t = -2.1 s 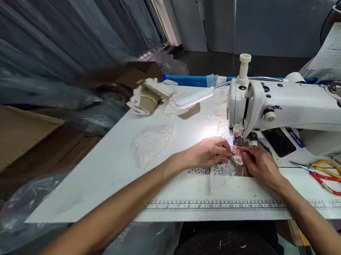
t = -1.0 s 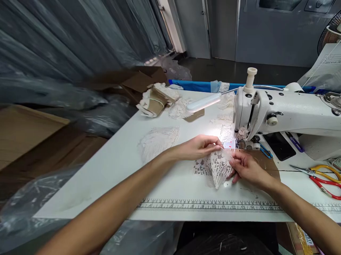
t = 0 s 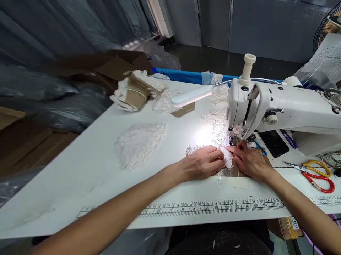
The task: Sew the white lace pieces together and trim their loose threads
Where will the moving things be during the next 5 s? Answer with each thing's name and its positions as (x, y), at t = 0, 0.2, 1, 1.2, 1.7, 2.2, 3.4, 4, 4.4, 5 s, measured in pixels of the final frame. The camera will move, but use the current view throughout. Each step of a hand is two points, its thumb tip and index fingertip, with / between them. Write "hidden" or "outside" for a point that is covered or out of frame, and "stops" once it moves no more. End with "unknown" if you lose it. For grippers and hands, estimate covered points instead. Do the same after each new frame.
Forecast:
left hand: (225, 163)/(223, 165) (223, 157)/(224, 159) (223, 163)/(223, 167) (224, 162)/(224, 166) (225, 162)/(225, 165) (223, 163)/(226, 153) (225, 159)/(226, 149) (226, 155)/(225, 149) (225, 152)/(227, 147) (225, 152)/(227, 146)
right hand: (234, 155)/(227, 148) (242, 160)/(232, 163) (236, 172)/(227, 172) (236, 172)/(226, 171) (239, 163)/(228, 161) (238, 166)/(226, 165) (235, 166)/(226, 161) (236, 163)/(225, 157) stops

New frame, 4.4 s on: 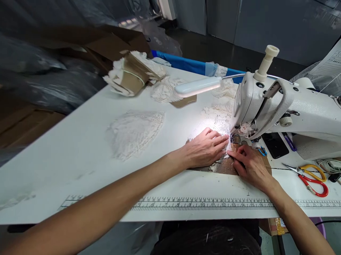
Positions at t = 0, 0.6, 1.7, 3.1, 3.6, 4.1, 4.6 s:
white lace piece: (222, 152) (222, 149) (223, 146) (222, 143) (222, 139) (221, 137) (223, 134)
left hand: (226, 150)/(227, 143) (225, 149)/(228, 143) (226, 151)/(227, 145) (226, 150)/(224, 149) (226, 146)/(222, 144) (224, 141)/(225, 138) (225, 133)/(219, 140)
right hand: (235, 159)/(226, 153) (235, 159)/(225, 153) (236, 159)/(226, 152) (235, 159)/(227, 152) (234, 155)/(228, 146) (244, 150)/(241, 149) (235, 152)/(230, 148)

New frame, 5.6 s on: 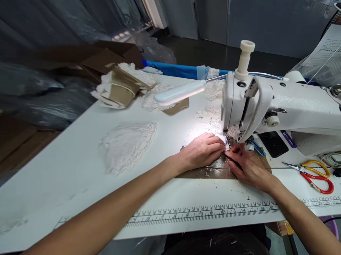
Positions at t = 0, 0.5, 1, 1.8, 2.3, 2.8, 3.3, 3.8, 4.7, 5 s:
white lace piece: (218, 140) (218, 139) (219, 138) (207, 136) (206, 136) (204, 132) (203, 133) (215, 144) (210, 136) (212, 132)
blue thread snips: (258, 149) (258, 149) (258, 149) (258, 146) (251, 153) (232, 146) (234, 144) (258, 150) (263, 153) (263, 153)
left hand: (224, 148)/(223, 151) (225, 149)/(222, 152) (224, 148)/(222, 150) (225, 151)/(224, 152) (223, 145)/(221, 142) (222, 143)/(222, 137) (222, 144)/(223, 136) (217, 139)/(218, 142) (219, 155)/(219, 154) (220, 143)/(221, 146)
right hand: (229, 162)/(223, 155) (242, 147)/(236, 150) (237, 152)/(229, 149) (250, 141)/(249, 139) (245, 153)/(246, 155) (228, 145)/(232, 144) (225, 142)/(230, 142) (252, 150)/(253, 148) (239, 151)/(235, 153) (232, 158)/(225, 151)

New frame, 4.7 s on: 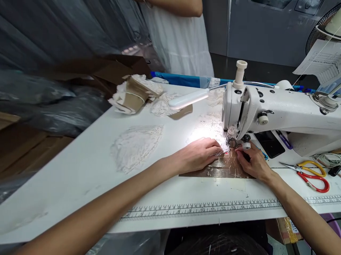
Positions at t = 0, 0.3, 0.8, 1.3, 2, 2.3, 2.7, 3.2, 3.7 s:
left hand: (219, 155)/(219, 155) (220, 143)/(221, 146) (223, 149)/(221, 152) (225, 150)/(222, 153) (222, 152)/(219, 155) (221, 154)/(221, 156) (220, 155)/(220, 156) (220, 154)/(218, 154) (220, 153)/(220, 150)
right hand: (238, 151)/(234, 153) (232, 159)/(225, 152) (230, 159)/(224, 153) (238, 150)/(232, 151) (235, 154)/(226, 149) (232, 158)/(223, 153) (231, 158)/(224, 152) (230, 157)/(225, 148) (240, 141)/(237, 149)

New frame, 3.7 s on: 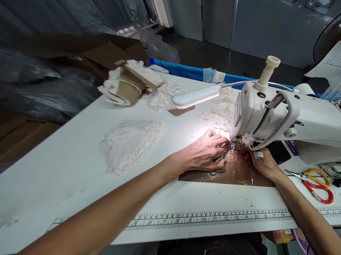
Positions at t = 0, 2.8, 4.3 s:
white lace piece: hidden (182, 176) (225, 163)
left hand: (225, 157)/(224, 153) (176, 159)/(177, 160) (227, 171)/(230, 158)

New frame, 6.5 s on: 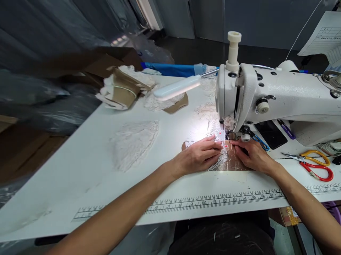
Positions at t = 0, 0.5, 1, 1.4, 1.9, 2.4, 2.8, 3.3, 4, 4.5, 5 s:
white lace piece: (218, 157) (218, 157) (216, 155) (217, 156) (220, 154) (219, 154) (217, 155) (216, 154) (218, 150) (218, 145) (218, 145)
left hand: (220, 154)/(221, 156) (220, 154)/(222, 156) (218, 158)/(222, 159) (219, 156)/(223, 156) (219, 159)/(226, 155) (219, 158)/(222, 157) (219, 154)/(221, 152) (221, 152)/(221, 148) (222, 151)/(224, 145) (221, 147)/(226, 143) (220, 146)/(224, 141)
right hand: (235, 148)/(226, 145) (236, 152)/(225, 148) (232, 161)/(222, 157) (238, 150)/(225, 143) (237, 150)/(226, 146) (237, 151)/(224, 147) (233, 160)/(222, 159) (232, 160)/(221, 158) (233, 158)/(222, 155) (232, 158)/(223, 154) (232, 157)/(222, 151)

